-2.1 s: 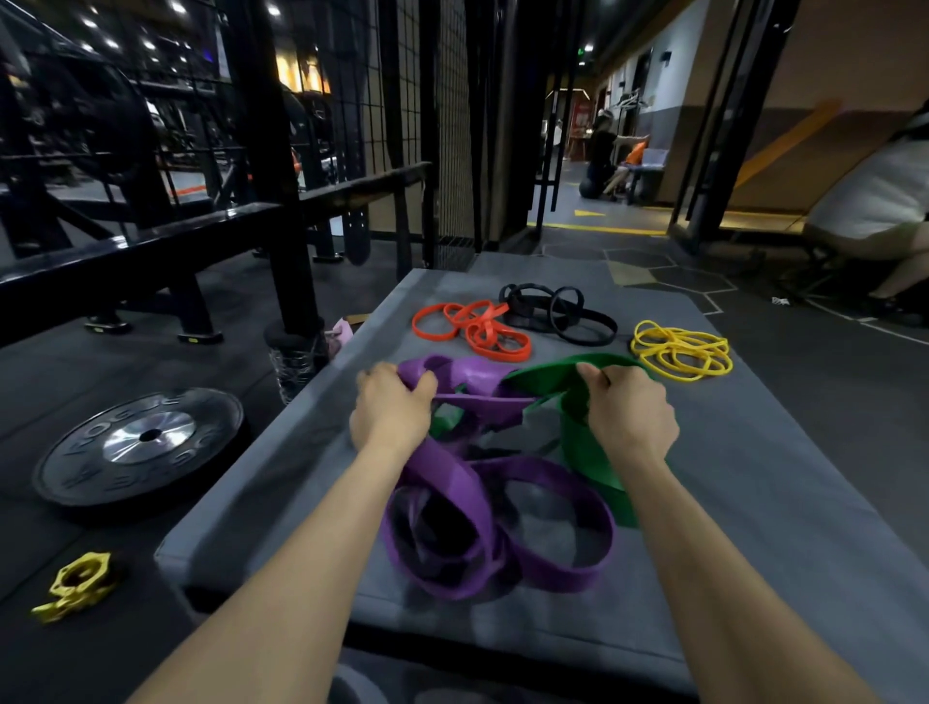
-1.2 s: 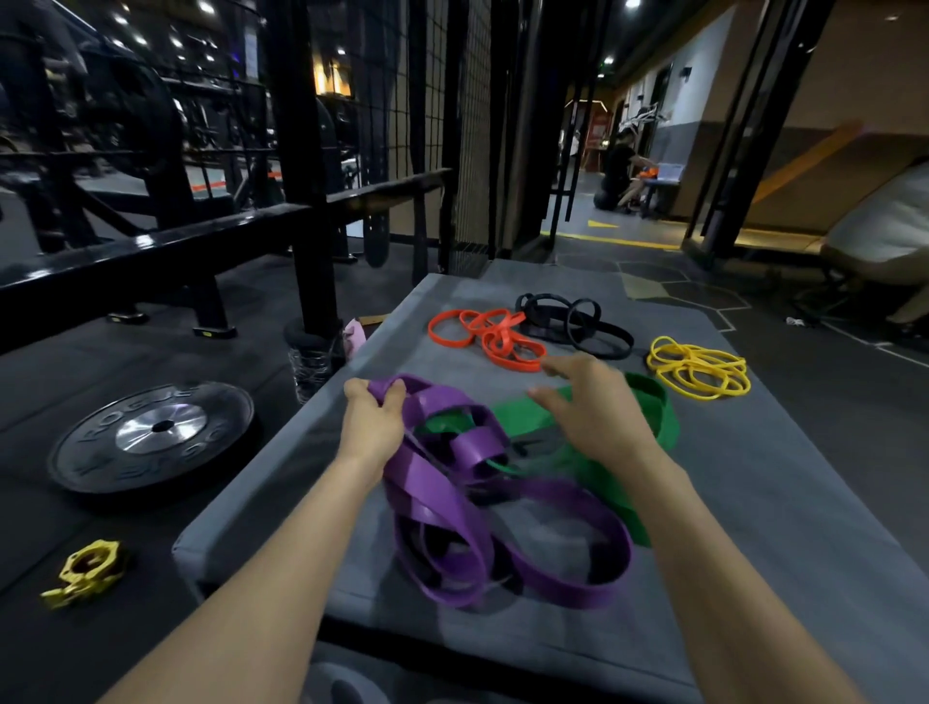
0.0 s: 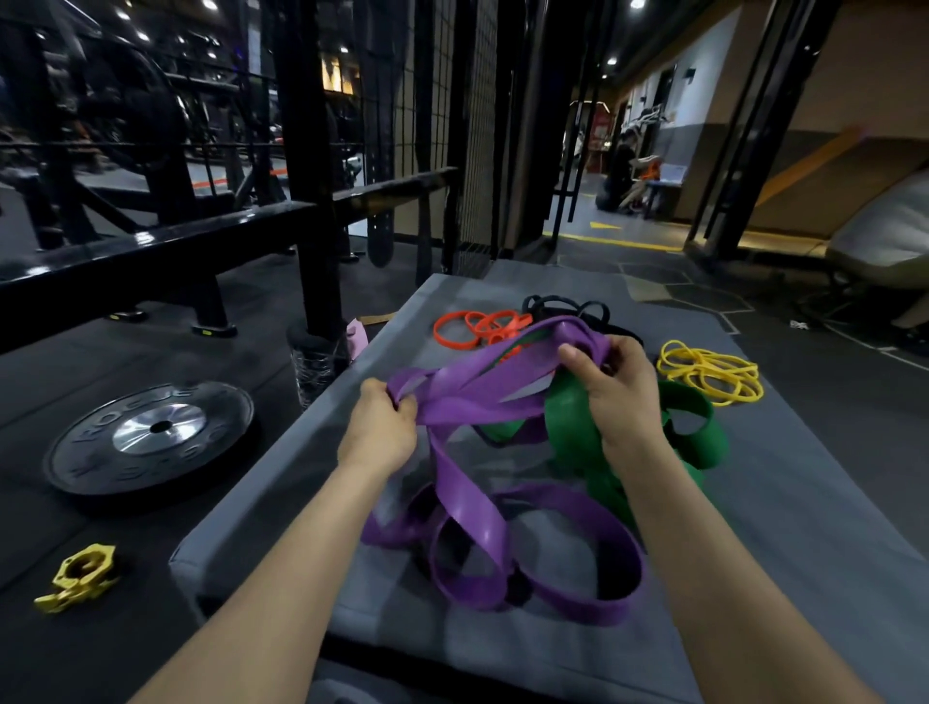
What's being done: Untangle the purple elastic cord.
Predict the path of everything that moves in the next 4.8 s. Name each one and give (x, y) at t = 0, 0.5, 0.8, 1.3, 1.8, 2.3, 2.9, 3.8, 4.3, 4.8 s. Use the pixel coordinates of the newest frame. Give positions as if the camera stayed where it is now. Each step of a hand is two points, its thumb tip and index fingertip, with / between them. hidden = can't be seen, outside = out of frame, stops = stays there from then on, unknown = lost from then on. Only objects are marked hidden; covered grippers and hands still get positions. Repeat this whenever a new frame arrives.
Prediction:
purple elastic band: (467, 472) (486, 497) (489, 526) (468, 507) (432, 446) (458, 309) (494, 288) (504, 382) (522, 380) (534, 359)
green elastic band: (602, 433) (602, 433) (602, 433) (602, 433) (681, 404) (754, 353) (729, 346) (809, 468) stops
left hand: (407, 387)/(394, 397) (468, 408)/(433, 368) (537, 430)/(515, 389) (481, 389)/(490, 411) (455, 273)/(459, 296) (481, 148)/(470, 163) (508, 158)/(492, 169) (548, 316)/(535, 261) (512, 316)/(495, 325) (582, 221)/(573, 228)
right hand: (560, 344)/(582, 345) (556, 371)/(555, 377) (544, 375)/(545, 376) (520, 405)/(521, 398) (489, 416)/(506, 343) (625, 205)/(638, 179) (712, 203)/(717, 197) (595, 248)/(595, 233) (644, 335)/(647, 312) (575, 274)/(560, 186)

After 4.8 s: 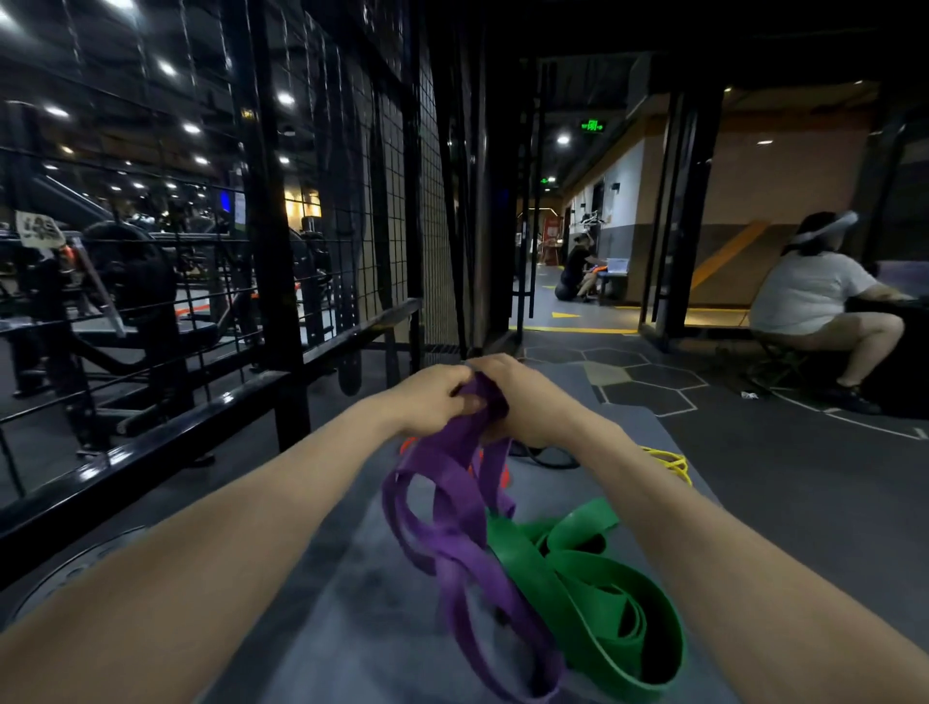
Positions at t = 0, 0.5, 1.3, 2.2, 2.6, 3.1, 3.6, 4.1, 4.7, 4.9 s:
purple elastic band: (457, 508) (471, 540) (450, 513) (474, 581) (469, 581) (453, 584) (446, 565) (536, 523) (642, 491) (652, 489)
green elastic band: (588, 592) (588, 592) (588, 592) (588, 592) (588, 592) (592, 643) (591, 614) (589, 627) (576, 614) (572, 615)
left hand: (481, 400)/(478, 402) (483, 499)/(483, 476) (430, 411)/(426, 406) (475, 443)/(474, 447) (452, 604)/(437, 592) (442, 617)/(439, 621) (447, 604)/(440, 609) (498, 555)/(477, 550) (508, 607)/(497, 577) (670, 592)/(630, 533)
right hand: (479, 441)/(465, 374) (478, 413)/(502, 407) (485, 445)/(503, 425) (540, 443)/(557, 447) (508, 601)/(527, 520) (511, 653)/(507, 575) (494, 570)/(490, 543) (559, 482)/(573, 469) (676, 384)/(694, 384) (668, 380)/(691, 384)

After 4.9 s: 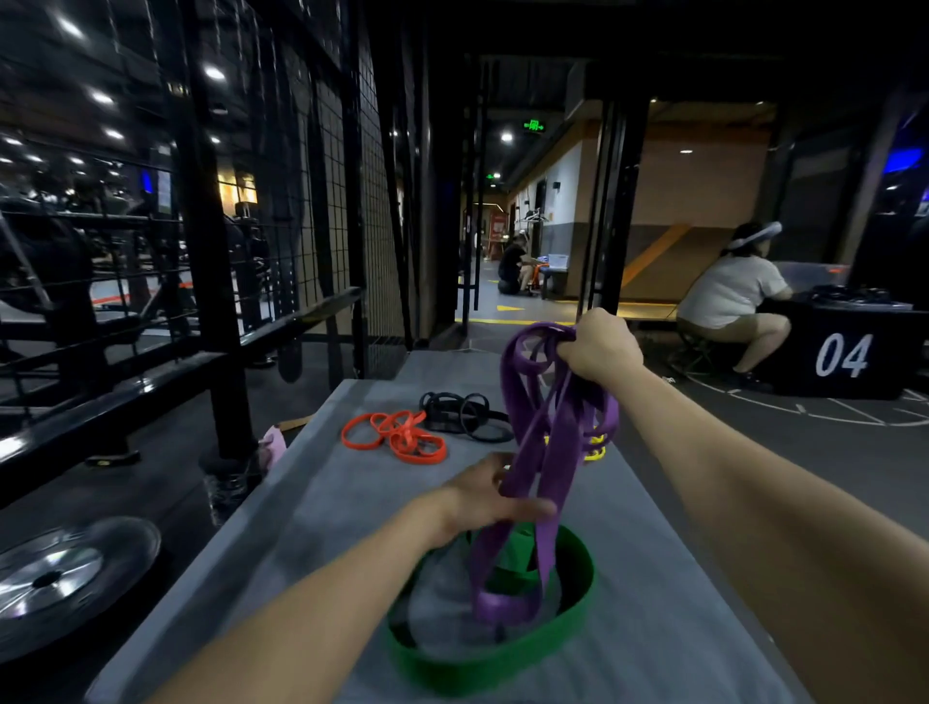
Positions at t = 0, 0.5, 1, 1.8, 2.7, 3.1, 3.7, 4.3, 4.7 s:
purple elastic band: (549, 435) (467, 331) (362, 442) (383, 470) stops
green elastic band: (501, 588) (501, 588) (501, 588) (501, 588) (495, 543) (469, 539) (483, 537) (437, 522) (469, 535)
left hand: (558, 512)/(535, 476) (411, 367)/(406, 364) (322, 446)/(323, 436) (373, 521)/(377, 501) (445, 658)/(453, 638) (333, 634)/(354, 606) (469, 582)/(430, 533) (320, 526)/(264, 519) (447, 565)/(427, 485)
right hand: (565, 347)/(580, 350) (497, 281)/(506, 289) (381, 437)/(391, 439) (435, 486)/(450, 486) (554, 618)/(561, 636) (534, 622)/(525, 608) (472, 547)/(471, 532) (492, 588)/(491, 548) (434, 514)/(428, 503)

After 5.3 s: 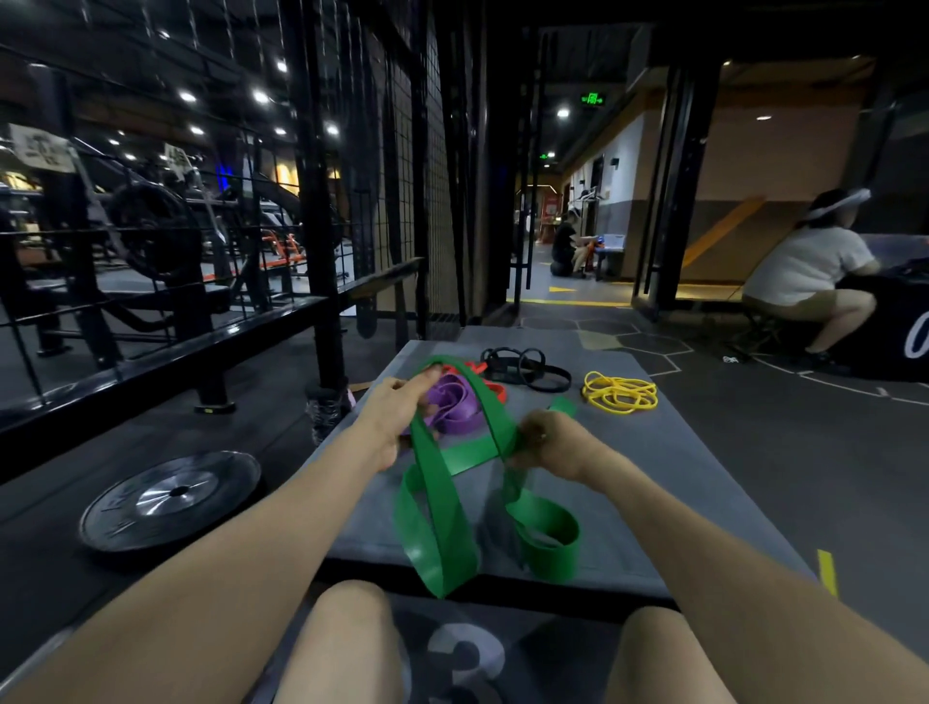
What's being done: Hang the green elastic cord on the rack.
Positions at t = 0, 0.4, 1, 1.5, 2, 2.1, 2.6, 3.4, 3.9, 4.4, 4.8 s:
green elastic band: (479, 464) (483, 499) (457, 503) (479, 443) (485, 328) (481, 290) (529, 25) outside hidden hidden hidden
left hand: (443, 371)/(432, 393) (464, 430)/(441, 376) (464, 385)/(472, 384) (471, 353)/(477, 355) (471, 260)/(485, 255) (469, 221)/(483, 213) outside outside unknown
right hand: (508, 467)/(515, 451) (500, 410)/(502, 402) (478, 406)/(482, 396) (502, 401)/(497, 398) (484, 301)/(483, 302) (480, 254)/(480, 259) outside outside unknown

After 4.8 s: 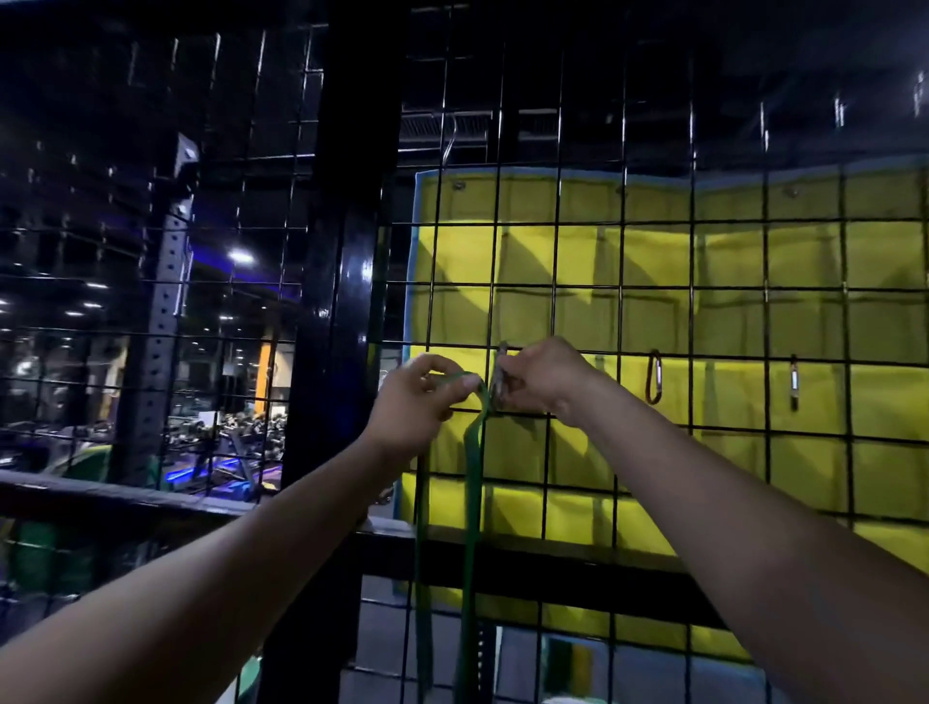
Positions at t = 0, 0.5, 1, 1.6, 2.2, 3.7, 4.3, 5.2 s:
green elastic band: (464, 523) (467, 503) (458, 502) (482, 507) (475, 522) (483, 572) (508, 557) (525, 575)
left hand: (477, 377)/(468, 379) (486, 356)/(480, 362) (486, 341)/(482, 353) (496, 334)/(474, 356) (477, 360)/(481, 367) (486, 400)/(498, 391) (476, 388)/(494, 373) (467, 408)/(476, 382)
right hand: (497, 359)/(500, 374) (477, 363)/(494, 364) (484, 369)/(491, 367) (497, 367)/(505, 373) (486, 362)/(501, 369) (498, 376)/(505, 389) (534, 399)/(507, 401) (527, 405)/(502, 365)

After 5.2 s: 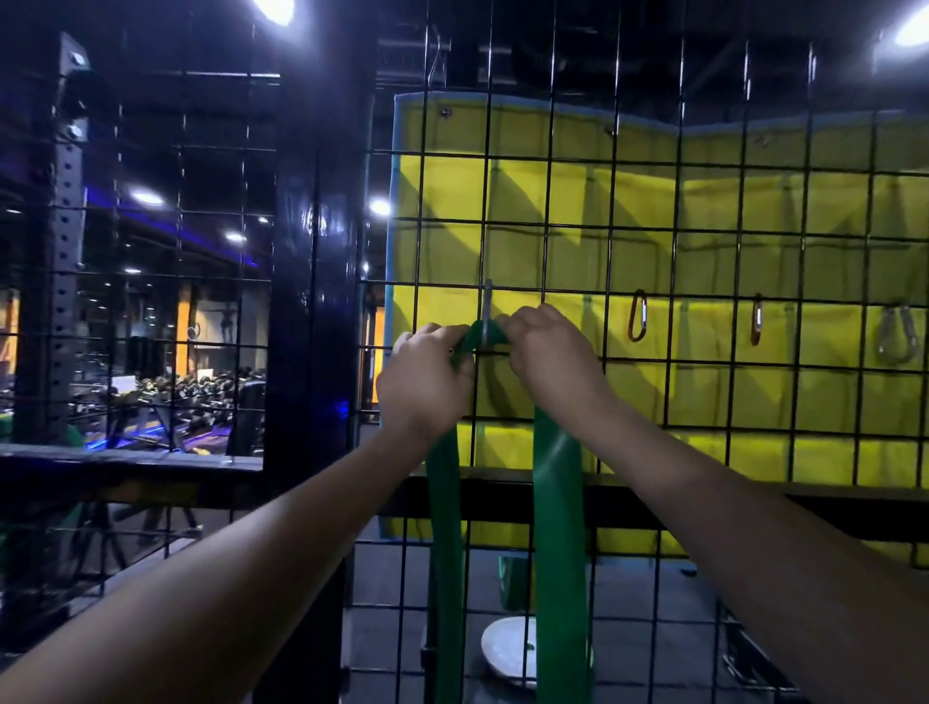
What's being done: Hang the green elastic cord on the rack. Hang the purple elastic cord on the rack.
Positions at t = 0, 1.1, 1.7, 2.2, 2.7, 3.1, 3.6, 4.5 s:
green elastic band: (523, 501) (456, 563) outside outside stops
left hand: (464, 346)/(470, 321) (460, 559)/(442, 481) (532, 699)/(519, 616) outside outside outside outside outside
right hand: (522, 342)/(496, 304) (571, 554)/(559, 515) outside/(626, 631) outside outside outside outside outside

